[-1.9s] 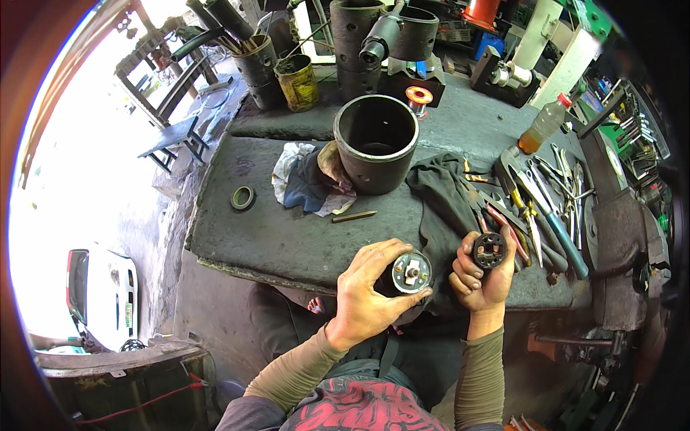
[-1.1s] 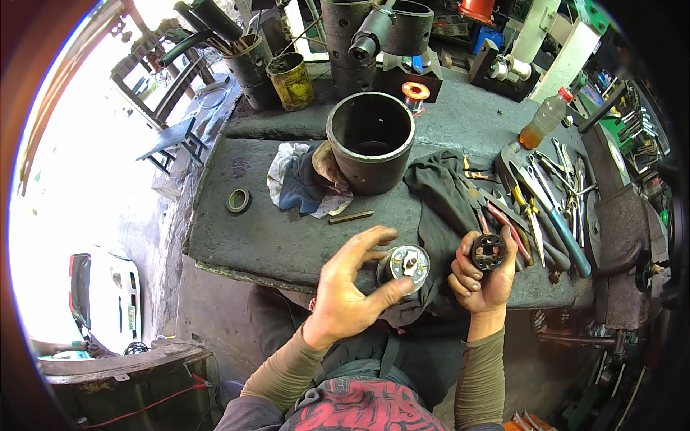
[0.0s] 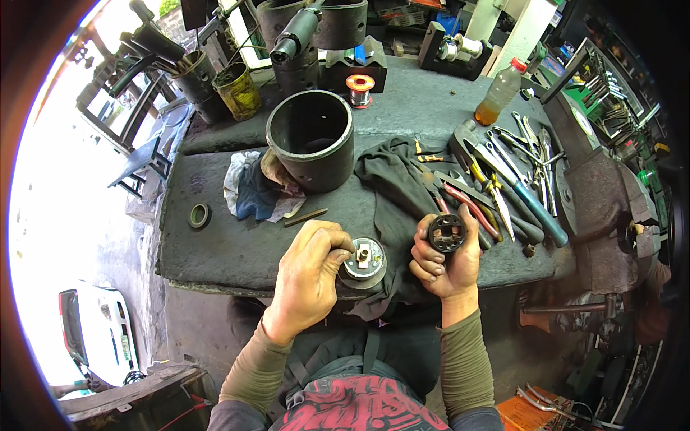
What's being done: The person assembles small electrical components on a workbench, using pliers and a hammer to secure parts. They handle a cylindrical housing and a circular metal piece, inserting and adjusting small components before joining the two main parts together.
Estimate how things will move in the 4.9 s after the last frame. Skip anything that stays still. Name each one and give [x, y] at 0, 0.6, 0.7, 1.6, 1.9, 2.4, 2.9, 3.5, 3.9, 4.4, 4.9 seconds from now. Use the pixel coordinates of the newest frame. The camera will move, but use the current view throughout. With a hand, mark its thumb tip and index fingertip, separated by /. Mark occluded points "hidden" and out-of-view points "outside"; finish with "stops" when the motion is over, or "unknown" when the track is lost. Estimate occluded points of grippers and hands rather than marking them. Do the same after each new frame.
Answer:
left hand: [345, 251]/[347, 245] [350, 250]/[353, 251] [350, 250]/[354, 252] [355, 249]/[359, 253] [346, 247]/[353, 228] [377, 279]/[368, 236] [380, 261]/[381, 247] [376, 258]/[378, 248] [372, 258]/[376, 248] [378, 271]/[368, 219] [378, 278]/[352, 219]
right hand: [467, 201]/[424, 232] [468, 200]/[427, 233] [469, 200]/[427, 233] [467, 200]/[426, 231] [468, 200]/[427, 230] [467, 200]/[426, 228] [466, 200]/[424, 229] [466, 200]/[423, 231] [465, 200]/[421, 230] [463, 198]/[422, 226] [464, 194]/[417, 218]

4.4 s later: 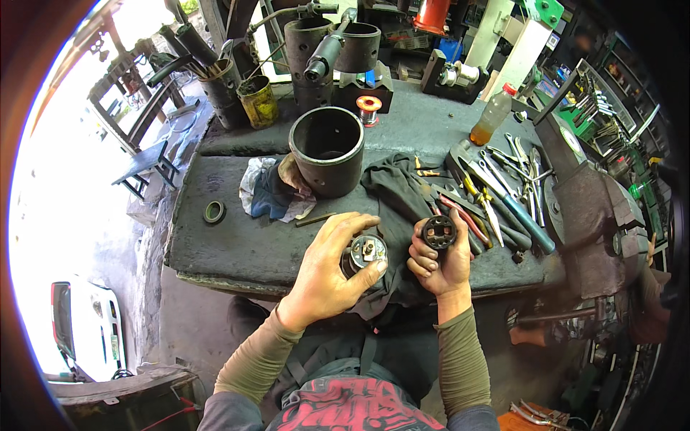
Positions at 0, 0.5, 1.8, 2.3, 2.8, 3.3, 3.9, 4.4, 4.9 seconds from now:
black round solenoid cap with copper terminals: [439, 233] [437, 230] [419, 221] [426, 225] [420, 229] [422, 238] [409, 236] [417, 243] [405, 251]
left hand: [381, 267]/[374, 220] [379, 276]/[358, 222] [386, 277]/[362, 223] [386, 282]/[374, 218] [376, 273]/[368, 226] [370, 269]/[370, 233] [372, 274]/[355, 221] [371, 283]/[346, 217] [375, 283]/[354, 224]
right hand: [457, 207]/[420, 231] [458, 203]/[416, 223] [396, 239]/[415, 200] [410, 243]/[423, 206] [402, 250]/[419, 208] [403, 255]/[421, 224] [393, 247]/[406, 221] [399, 262]/[418, 219] [385, 273]/[408, 223]

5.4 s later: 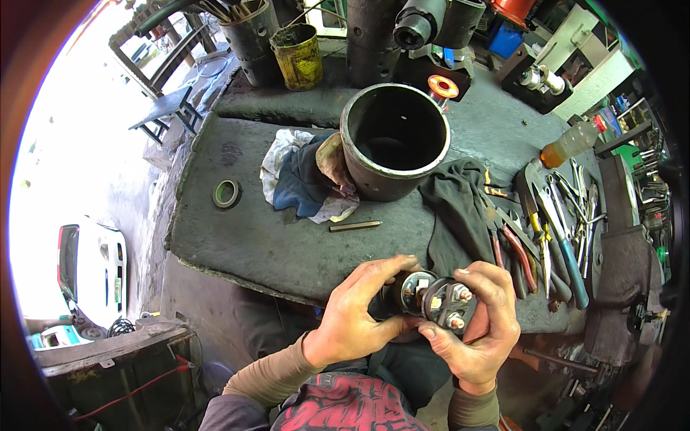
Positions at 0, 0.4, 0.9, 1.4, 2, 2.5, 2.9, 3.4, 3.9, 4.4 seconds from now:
black round solenoid cap with copper terminals: [450, 305] [434, 306] [429, 306] stops
left hand: [411, 319]/[409, 258] [407, 321]/[417, 268] [401, 321]/[416, 269] [404, 321]/[417, 272] [401, 321]/[414, 271] [397, 321]/[412, 271] [396, 320]/[410, 272] [402, 323]/[408, 273] [403, 323]/[411, 271] [403, 321]/[413, 270]
right hand: [416, 329]/[457, 275] [403, 329]/[441, 275] [405, 328]/[435, 275] [403, 328]/[434, 276] [400, 330]/[432, 277] [396, 333]/[434, 277] [401, 329]/[432, 275] [401, 328]/[432, 272] [402, 327]/[429, 274] [406, 324]/[431, 272]

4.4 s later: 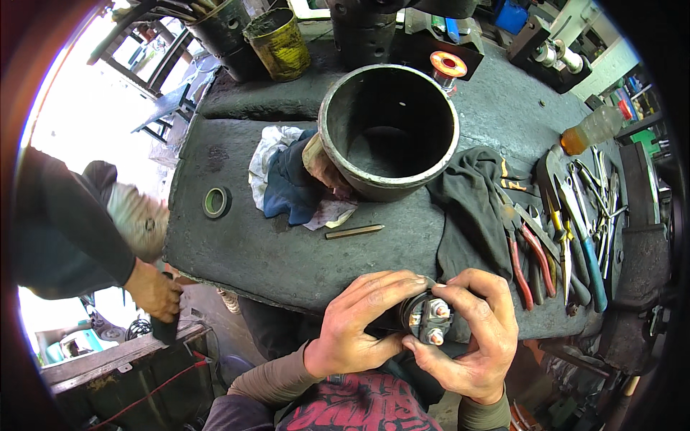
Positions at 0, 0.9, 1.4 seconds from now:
left hand: [409, 332]/[419, 281] [415, 358]/[427, 281] [421, 352]/[427, 283]
right hand: [410, 340]/[437, 288] [417, 361]/[448, 286] [419, 352]/[442, 290]

